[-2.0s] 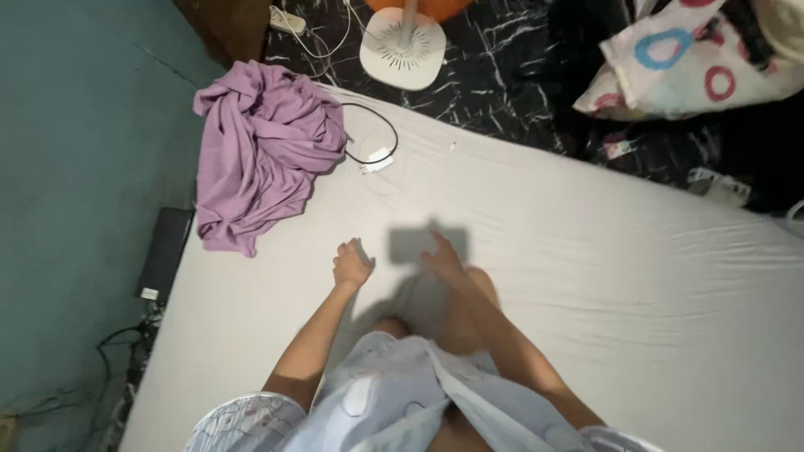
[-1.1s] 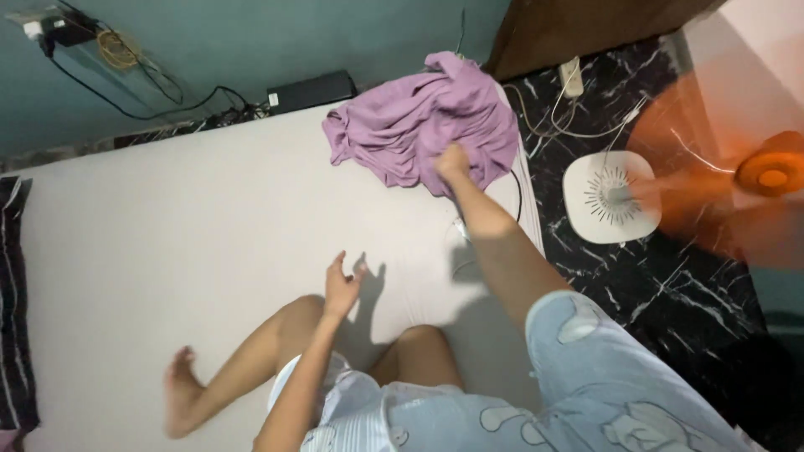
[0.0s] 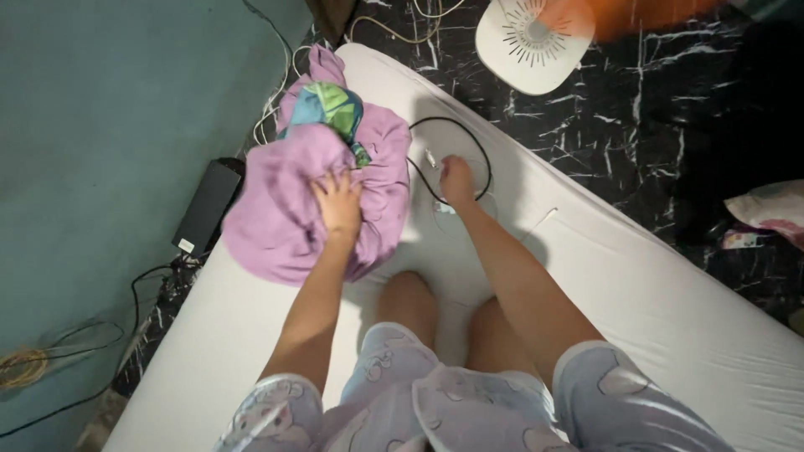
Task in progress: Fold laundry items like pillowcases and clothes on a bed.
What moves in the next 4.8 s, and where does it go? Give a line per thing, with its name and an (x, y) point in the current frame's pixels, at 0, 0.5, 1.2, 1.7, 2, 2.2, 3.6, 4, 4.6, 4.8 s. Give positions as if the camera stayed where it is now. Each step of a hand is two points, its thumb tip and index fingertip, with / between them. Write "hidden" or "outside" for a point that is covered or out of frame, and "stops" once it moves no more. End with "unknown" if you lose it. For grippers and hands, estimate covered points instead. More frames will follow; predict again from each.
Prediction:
purple cloth: (320, 195) (327, 196) (333, 220) (333, 220) (333, 220) (333, 220) (313, 205) (328, 217) stops
charger with black cable: (452, 157) (452, 157) (452, 157) (463, 188) (465, 194) (480, 184) (498, 239) (512, 251) (539, 274) (547, 273)
small metal trinket: (432, 159) (445, 159) (442, 247) (397, 244) (408, 250) hidden hidden hidden (437, 226) (437, 226)
left hand: (355, 195)/(360, 179) (369, 182)/(365, 176) (443, 249)/(443, 247) (400, 240)/(403, 241) (414, 242)/(414, 245) (405, 238)/(409, 232) (364, 219)/(369, 209) (415, 232)/(425, 207) (490, 270)/(487, 257) (486, 253)/(493, 264)
right hand: (446, 167)/(444, 160) (446, 165)/(449, 161) (444, 257)/(448, 249) (471, 209)/(467, 221) (481, 231)/(483, 234) (500, 213)/(500, 212) (424, 235)/(420, 213) (456, 244)/(458, 241) (520, 275)/(524, 266) (511, 288)/(518, 266)

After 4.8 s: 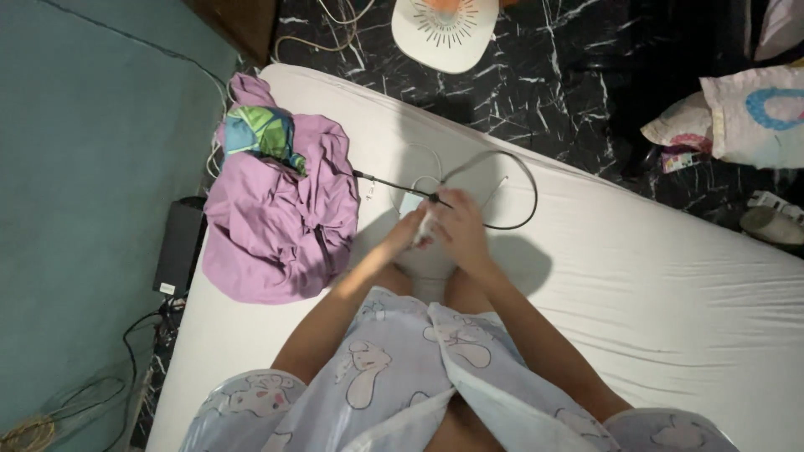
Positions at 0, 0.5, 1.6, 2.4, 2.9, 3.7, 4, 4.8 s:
charger with black cable: (459, 201) (458, 197) (452, 190) (391, 177) (399, 202) (399, 197) (400, 208) (391, 196)
left hand: (423, 206)/(435, 216) (422, 205)/(426, 195) (413, 190)/(422, 177) (337, 188)/(350, 152) (399, 195)/(408, 209) (388, 173)/(398, 175) (383, 190)/(394, 203) (353, 164)/(367, 186)
right hand: (432, 222)/(430, 200) (433, 224)/(432, 208) (425, 214)/(423, 199) (438, 177)/(439, 172) (409, 196)/(414, 196) (413, 204)/(415, 208) (453, 177)/(449, 169) (447, 160)/(445, 161)

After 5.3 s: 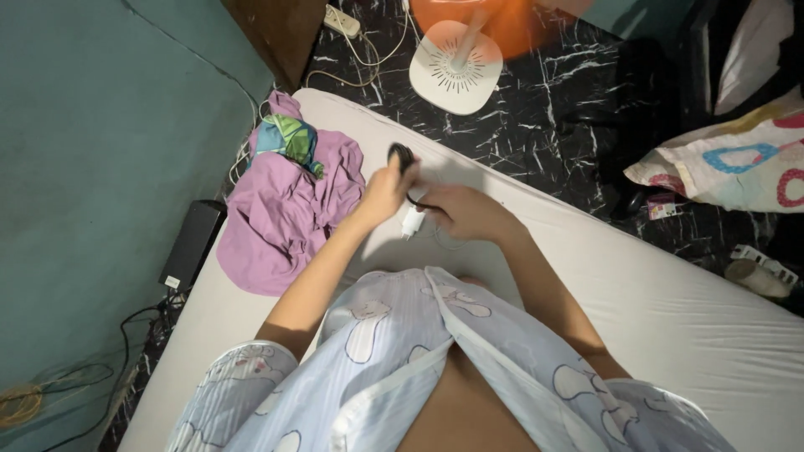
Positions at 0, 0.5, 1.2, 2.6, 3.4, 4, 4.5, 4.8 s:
charger with black cable: (403, 171) (422, 219) (424, 189) (429, 189) (451, 188) (380, 237) (371, 211) (371, 211)
left hand: (413, 169)/(412, 159) (425, 223)/(414, 226) (431, 173)/(427, 178) (419, 162)/(429, 169) (437, 179)/(441, 183) (378, 228)/(382, 234) (391, 222)/(389, 197) (416, 211)/(419, 208)
right hand: (430, 217)/(421, 208) (437, 173)/(431, 172) (442, 164)/(435, 157) (467, 197)/(454, 193) (454, 181)/(459, 171) (439, 235)/(446, 225) (435, 218)/(437, 216) (435, 230)/(439, 217)

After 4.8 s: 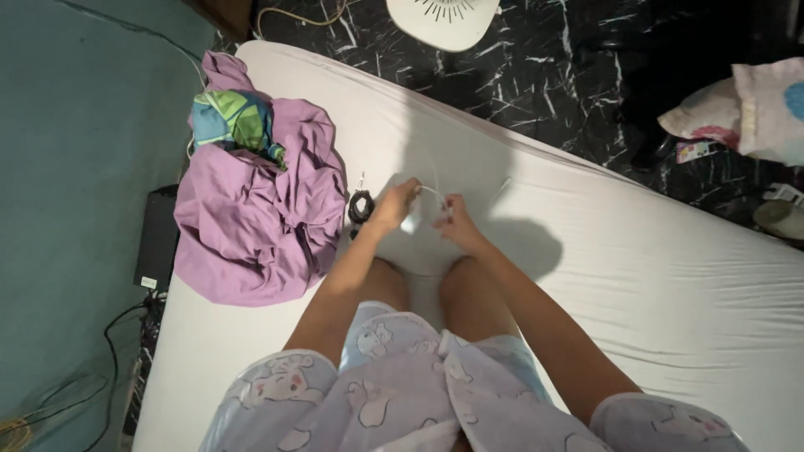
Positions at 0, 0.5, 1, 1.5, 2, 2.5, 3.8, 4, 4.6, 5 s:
charger with white cable: (415, 211) (339, 195) (362, 182) (425, 214) (386, 137) (437, 214) (433, 196) (416, 215) (415, 249) (415, 229)
left hand: (414, 195)/(417, 191) (326, 156)/(337, 163) (312, 137)/(338, 156) (418, 173)/(428, 186) (342, 119)/(367, 109) (434, 177)/(442, 199) (436, 193)/(439, 203) (398, 204)/(409, 215) (399, 240)/(411, 246) (403, 218)/(414, 228)
right hand: (436, 216)/(441, 199) (511, 226)/(517, 209) (429, 210)/(425, 207) (437, 184)/(436, 188) (482, 190)/(476, 190) (495, 159)/(493, 157) (472, 184)/(470, 181) (469, 245)/(466, 247) (474, 327)/(491, 320) (442, 205)/(449, 218)

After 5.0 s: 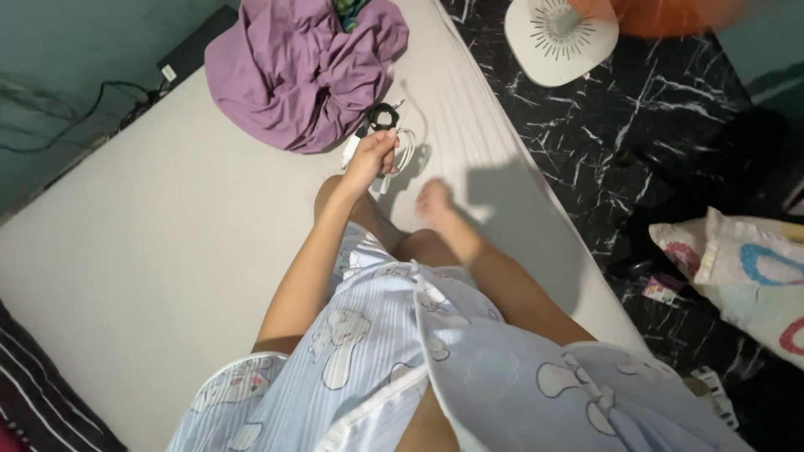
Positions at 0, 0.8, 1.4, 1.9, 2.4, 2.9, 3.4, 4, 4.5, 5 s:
charger with black cable: (381, 119) (381, 119) (381, 119) (381, 119) (381, 119) (381, 119) (381, 119) (385, 124) (406, 145) (449, 160)
charger with white cable: (396, 156) (432, 134) (445, 155) (446, 147) (408, 136) (439, 144) (411, 158) (382, 152) (394, 164) (430, 168)
small metal trinket: (401, 102) (401, 102) (401, 102) (401, 102) (401, 102) (401, 102) (401, 102) (400, 104) (435, 120) (490, 185)
left hand: (392, 131)/(395, 148) (415, 94)/(422, 103) (437, 112)/(440, 135) (433, 113)/(436, 136) (393, 110)/(392, 124) (422, 136)/(424, 150) (405, 148)/(396, 143) (377, 142)/(368, 132) (401, 149)/(391, 146) (438, 161)/(431, 161)
right hand: (430, 179)/(428, 191) (472, 158)/(466, 163) (475, 137)/(461, 130) (436, 162)/(442, 145) (493, 135)/(481, 146) (447, 158)/(461, 131) (411, 166)/(418, 157) (412, 121)/(402, 111) (435, 133)/(441, 131) (487, 178)/(482, 178)

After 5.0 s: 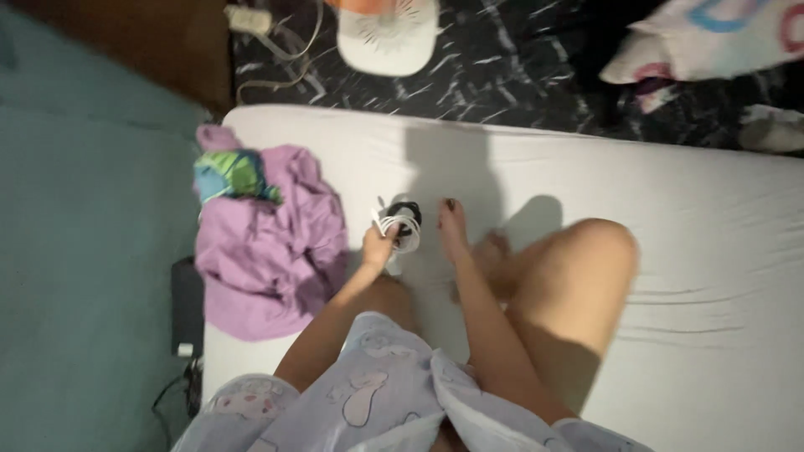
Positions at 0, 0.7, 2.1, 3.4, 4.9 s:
charger with white cable: (398, 234) (678, 220) outside outside outside
left hand: (397, 224)/(393, 227) (693, 193)/(675, 209) outside outside outside
right hand: (442, 199)/(438, 201) (710, 256)/(733, 221) outside outside outside

